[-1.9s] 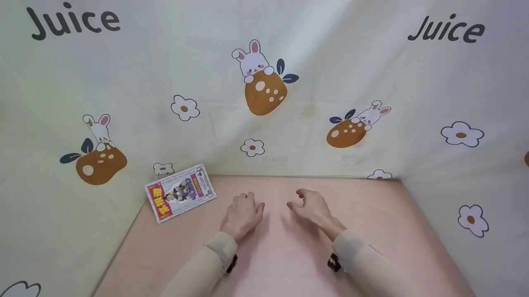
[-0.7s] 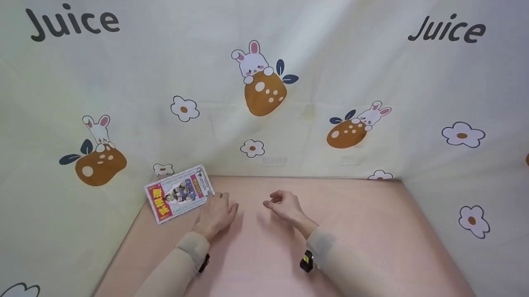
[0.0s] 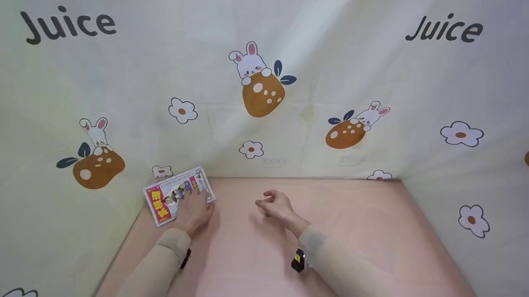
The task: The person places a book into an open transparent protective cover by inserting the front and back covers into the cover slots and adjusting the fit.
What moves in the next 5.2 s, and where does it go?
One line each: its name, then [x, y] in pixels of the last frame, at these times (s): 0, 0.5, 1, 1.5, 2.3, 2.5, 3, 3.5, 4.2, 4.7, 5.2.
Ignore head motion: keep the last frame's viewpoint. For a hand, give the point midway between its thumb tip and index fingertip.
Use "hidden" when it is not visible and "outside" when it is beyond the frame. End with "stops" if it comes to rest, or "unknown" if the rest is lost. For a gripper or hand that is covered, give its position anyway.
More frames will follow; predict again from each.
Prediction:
paperback book with colorful cover: [179, 196] [179, 196] [180, 195] [181, 196] [181, 197] [180, 198] [181, 195] [186, 188] [203, 188] [218, 190] [231, 194]
left hand: [206, 202] [193, 201] [186, 205] [185, 212] [186, 202] [186, 203] [186, 198] [187, 191] [204, 191] [219, 194] [227, 206]
right hand: [256, 201] [250, 200] [244, 201] [241, 201] [240, 201] [238, 201] [239, 199] [242, 195] [240, 193] [237, 193] [247, 198]

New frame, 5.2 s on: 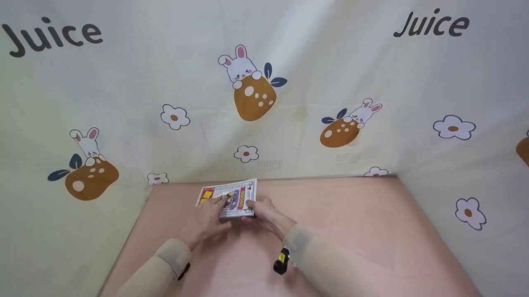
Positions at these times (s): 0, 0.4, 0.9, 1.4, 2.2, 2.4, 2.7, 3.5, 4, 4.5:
paperback book with colorful cover: [227, 199] [238, 197] [240, 198] [244, 197] [254, 199] [262, 200] [273, 202] [295, 205] [308, 200] [315, 203]
left hand: [225, 211] [210, 202] [212, 204] [230, 203] [242, 202] [247, 202] [255, 202] [274, 199] [288, 197] [297, 194]
right hand: [244, 202] [252, 203] [256, 203] [257, 206] [277, 197] [284, 197] [293, 197] [304, 199] [317, 199] [326, 200]

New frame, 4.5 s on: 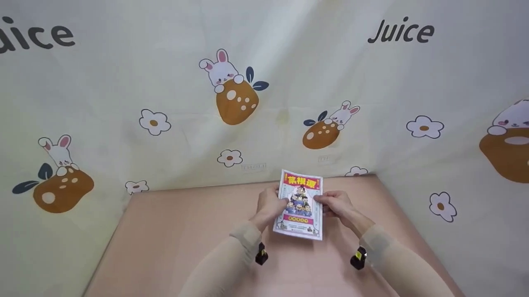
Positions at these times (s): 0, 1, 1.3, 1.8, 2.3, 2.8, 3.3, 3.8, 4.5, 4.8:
paperback book with colorful cover: [299, 205] [326, 213] [334, 217] [342, 222] stops
left hand: [281, 197] [303, 214] [308, 219] [318, 226] [321, 232] [324, 235] [339, 232] [342, 229] [345, 228] [338, 225]
right hand: [310, 201] [338, 209] [345, 213] [354, 219] [356, 223] [357, 223] [358, 218] [352, 211] [345, 200] [338, 200]

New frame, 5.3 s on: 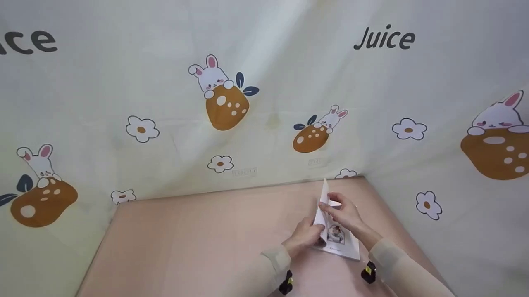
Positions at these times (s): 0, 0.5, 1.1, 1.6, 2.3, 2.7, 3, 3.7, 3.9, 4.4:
right hand: [321, 202] [319, 200] [313, 203] [309, 208] [310, 211] [311, 212] [311, 212] [307, 211] [306, 210] [309, 218]

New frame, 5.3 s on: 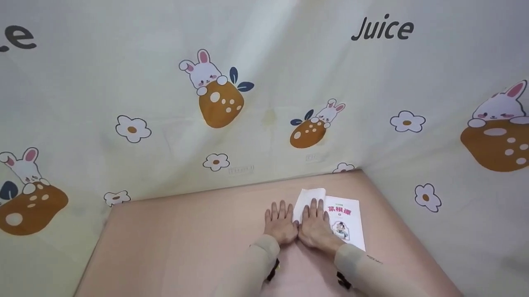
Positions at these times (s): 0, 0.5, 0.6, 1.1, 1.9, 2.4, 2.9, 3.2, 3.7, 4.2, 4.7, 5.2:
paperback book with colorful cover: [330, 219] [330, 217] [329, 217] [324, 217] [322, 218] [321, 219] [320, 219] [320, 219] [320, 216] [316, 210] stops
left hand: [290, 214] [290, 215] [291, 214] [291, 215] [308, 214] [323, 228] unknown
right hand: [300, 215] [309, 213] [307, 212] [297, 209] [339, 207] [353, 217] [351, 216] [355, 214] [355, 205] [341, 193] [332, 193] [331, 195]

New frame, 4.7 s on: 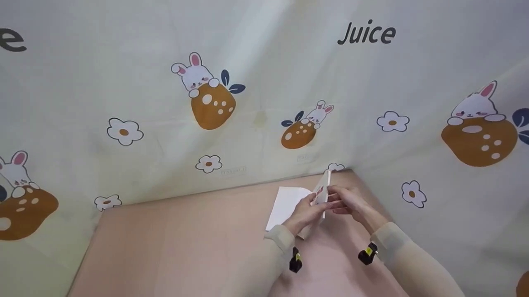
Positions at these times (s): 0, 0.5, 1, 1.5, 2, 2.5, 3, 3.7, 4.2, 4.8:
left hand: [320, 200] [319, 201] [312, 199] [295, 203] [274, 216] [264, 221] [287, 209] [314, 199] [315, 201] [316, 209]
right hand: [323, 192] [323, 194] [324, 201] [326, 203] [329, 206] [327, 207] [324, 207] [317, 202] [330, 201] [326, 216]

